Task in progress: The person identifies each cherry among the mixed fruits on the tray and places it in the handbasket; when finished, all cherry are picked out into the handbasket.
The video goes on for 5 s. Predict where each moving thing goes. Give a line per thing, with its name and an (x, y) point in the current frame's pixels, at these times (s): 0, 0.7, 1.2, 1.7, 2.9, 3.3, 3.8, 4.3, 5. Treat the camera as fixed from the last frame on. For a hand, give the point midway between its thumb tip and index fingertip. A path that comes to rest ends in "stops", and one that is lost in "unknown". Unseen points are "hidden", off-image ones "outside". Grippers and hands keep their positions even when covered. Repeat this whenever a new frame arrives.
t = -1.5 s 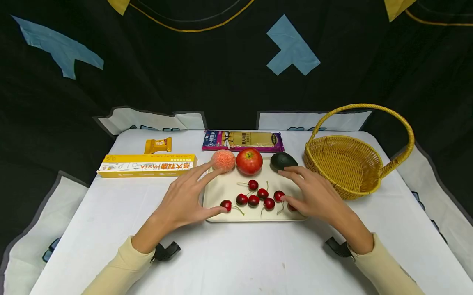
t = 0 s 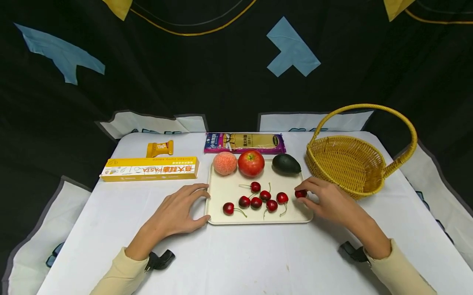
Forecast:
red cherry: (301, 193) (324, 157) (324, 153) (324, 154) hidden hidden (320, 158) stops
right hand: (291, 196) (315, 159) (316, 155) (315, 155) (308, 151) (294, 163) (274, 187) (272, 198) (276, 193)

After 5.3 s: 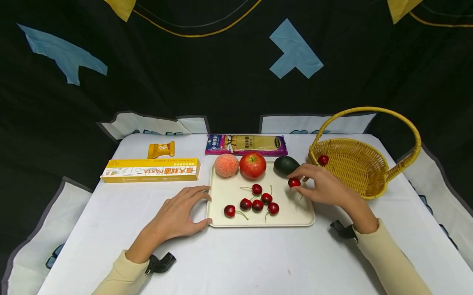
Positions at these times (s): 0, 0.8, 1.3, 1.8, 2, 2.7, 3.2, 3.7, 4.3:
red cherry: (294, 183) (330, 158) (336, 157) (335, 159) (335, 159) hidden hidden (337, 161) (337, 161)
right hand: (286, 185) (321, 160) (328, 157) (327, 158) (326, 158) (325, 153) (309, 153) (290, 162) (271, 182)

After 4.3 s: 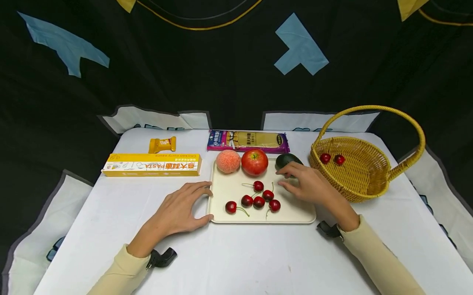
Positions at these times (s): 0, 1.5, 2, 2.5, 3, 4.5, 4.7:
red cherry: (268, 196) (272, 190) (292, 170) (316, 163) (331, 158) (344, 159) (344, 158)
right hand: (273, 180) (266, 191) (286, 172) (309, 164) (324, 158) (336, 158) (336, 157)

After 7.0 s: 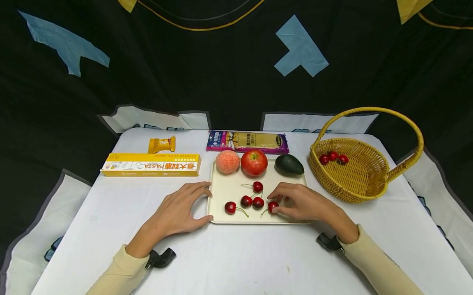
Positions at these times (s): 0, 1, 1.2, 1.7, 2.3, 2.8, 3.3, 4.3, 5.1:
red cherry: (273, 207) (287, 187) (304, 173) (330, 163) (337, 163) (335, 163) (335, 164) hidden (334, 165)
right hand: (265, 205) (280, 189) (296, 176) (322, 163) (329, 161) (326, 163) (328, 162) (302, 156) (274, 177)

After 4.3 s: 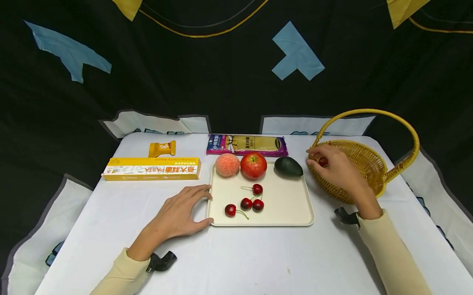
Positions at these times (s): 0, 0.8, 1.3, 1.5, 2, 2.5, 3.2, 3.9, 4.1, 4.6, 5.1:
dark red cherry: (258, 205) (258, 205) (258, 205) (258, 205) (259, 206) (266, 196) (301, 173) (331, 166) (337, 166) (343, 169) (344, 169)
right hand: (301, 158) (274, 179) (259, 198) (255, 204) (254, 208) (260, 200) (293, 175) (322, 166) (328, 166) (333, 170) (334, 169)

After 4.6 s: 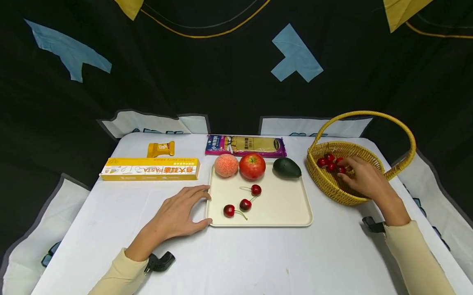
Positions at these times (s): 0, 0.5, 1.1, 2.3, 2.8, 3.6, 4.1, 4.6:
red cherry: (256, 190) (256, 190) (256, 190) (256, 190) (256, 190) (257, 190) (264, 193) (272, 185)
right hand: (331, 171) (332, 170) (330, 166) (288, 166) (267, 182) (253, 195) (258, 196) (265, 189)

